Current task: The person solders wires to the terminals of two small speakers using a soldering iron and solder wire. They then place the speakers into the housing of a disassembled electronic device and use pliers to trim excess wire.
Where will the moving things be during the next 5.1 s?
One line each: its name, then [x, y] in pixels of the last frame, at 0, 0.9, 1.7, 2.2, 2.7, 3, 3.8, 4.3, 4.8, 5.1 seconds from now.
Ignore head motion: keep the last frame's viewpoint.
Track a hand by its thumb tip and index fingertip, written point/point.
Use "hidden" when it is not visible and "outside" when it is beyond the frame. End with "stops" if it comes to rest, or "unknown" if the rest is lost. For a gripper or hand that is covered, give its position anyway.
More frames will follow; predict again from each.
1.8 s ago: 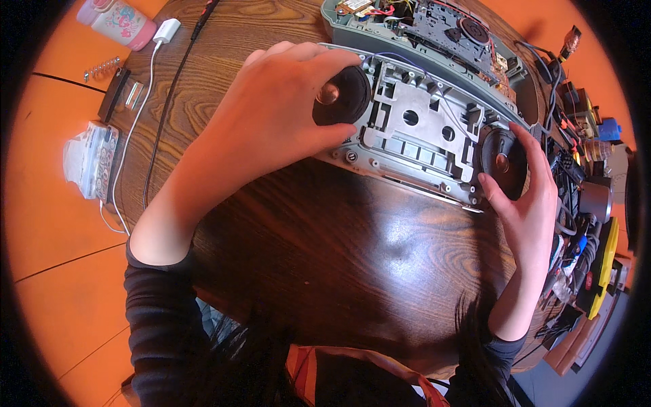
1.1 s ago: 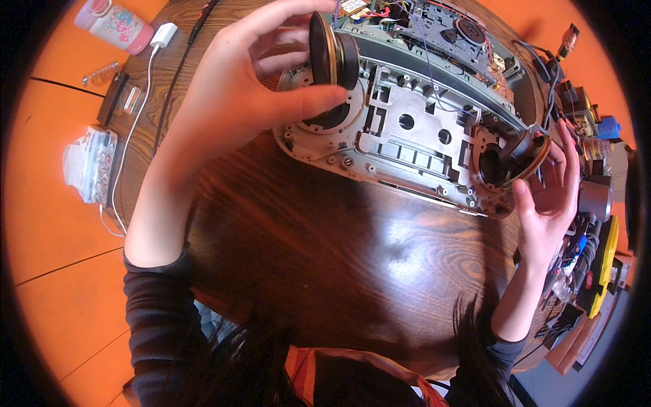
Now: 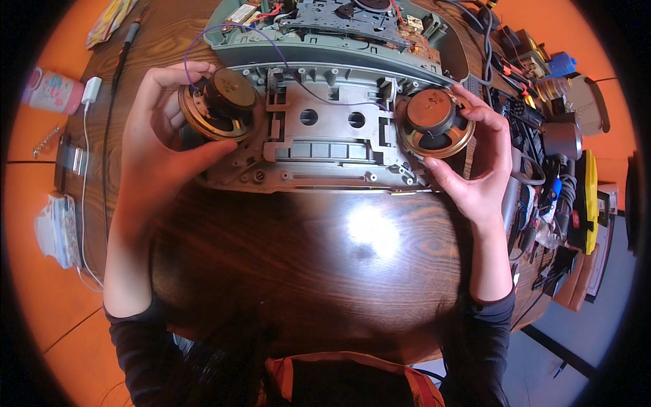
round speaker with brass rim: [435, 121] [434, 124] [394, 233] [375, 219] [332, 218] [331, 216] [332, 229] [347, 242] [369, 243] [368, 243]
black tweezers with metal tips: hidden hidden hidden hidden [508, 235] [508, 235] [508, 235] [512, 221] [494, 241] [474, 261]
left hand: [229, 144]/[199, 75] [215, 145]/[195, 72] [367, 276]/[381, 195] [366, 261]/[372, 190] [331, 247]/[351, 206] [318, 248]/[331, 194] [320, 259]/[333, 211] [333, 270]/[338, 223] [362, 276]/[365, 228] [373, 272]/[374, 230]
right hand: [424, 158]/[468, 103] [425, 163]/[494, 88] [389, 287]/[481, 245] [431, 227]/[460, 193] [437, 303]/[445, 294] [497, 295]/[506, 290] [490, 296]/[507, 295] [503, 236]/[511, 239] [555, 255]/[560, 247] [470, 256]/[471, 225]

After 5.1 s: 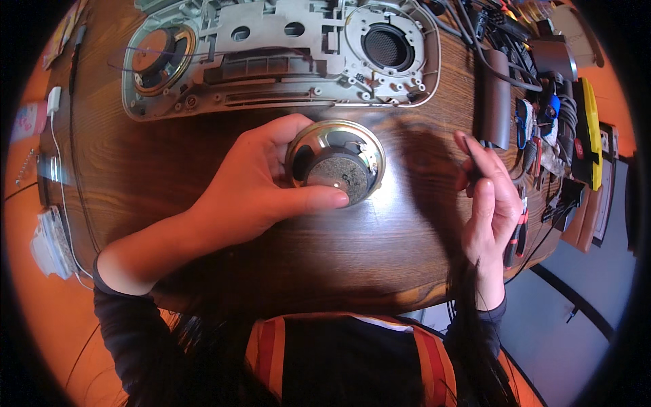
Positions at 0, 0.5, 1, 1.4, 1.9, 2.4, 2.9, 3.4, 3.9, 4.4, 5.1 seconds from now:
black tweezers with metal tips: [473, 175] [425, 180] [417, 181] [413, 181] [405, 178] [400, 183] [417, 177] [410, 177] [426, 177] [420, 169] [414, 173]
left hand: [345, 199]/[343, 149] [335, 209]/[340, 139] [338, 210]/[341, 137] [340, 211]/[341, 136] [337, 213]/[342, 138] [340, 220]/[345, 141] [340, 210]/[342, 132] [340, 210]/[342, 133] [337, 206]/[341, 129] [338, 200]/[341, 128] [340, 195]/[336, 125]
right hand: [468, 173]/[463, 136] [413, 197]/[423, 169] [404, 194]/[419, 176] [400, 191]/[415, 176] [401, 190]/[411, 180] [415, 190]/[407, 197] [406, 193]/[421, 173] [400, 188]/[418, 175] [415, 183]/[434, 176] [403, 180]/[421, 166] [398, 184]/[416, 170]

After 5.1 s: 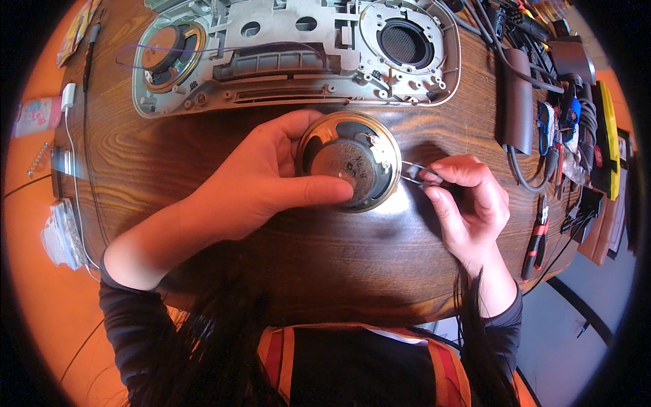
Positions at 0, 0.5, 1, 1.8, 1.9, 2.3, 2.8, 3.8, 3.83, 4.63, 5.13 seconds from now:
left hand: [354, 199]/[352, 125] [358, 211]/[364, 147] [363, 219]/[366, 157] [357, 208]/[365, 143] [355, 211]/[363, 142] [352, 214]/[363, 147] [352, 229]/[364, 146] [352, 213]/[356, 124] [352, 214]/[356, 124] [351, 218]/[360, 127] [355, 218]/[363, 127]

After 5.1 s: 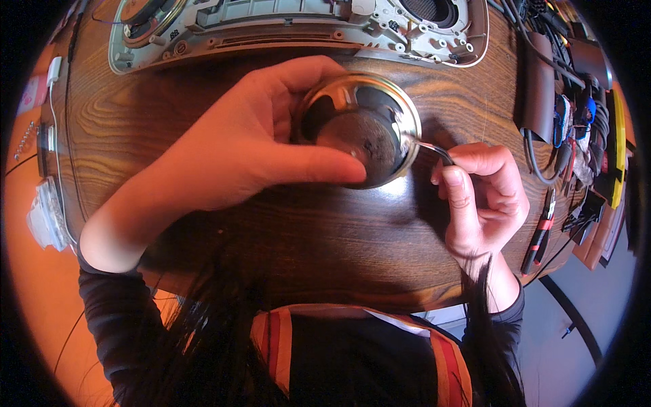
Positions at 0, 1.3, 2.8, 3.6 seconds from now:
left hand: [360, 192]/[372, 88] [359, 187]/[369, 90] [361, 175]/[369, 85] [362, 175]/[372, 97]
right hand: [429, 169]/[443, 162] [432, 167]/[450, 160] [427, 167]/[448, 158] [434, 167]/[455, 157]

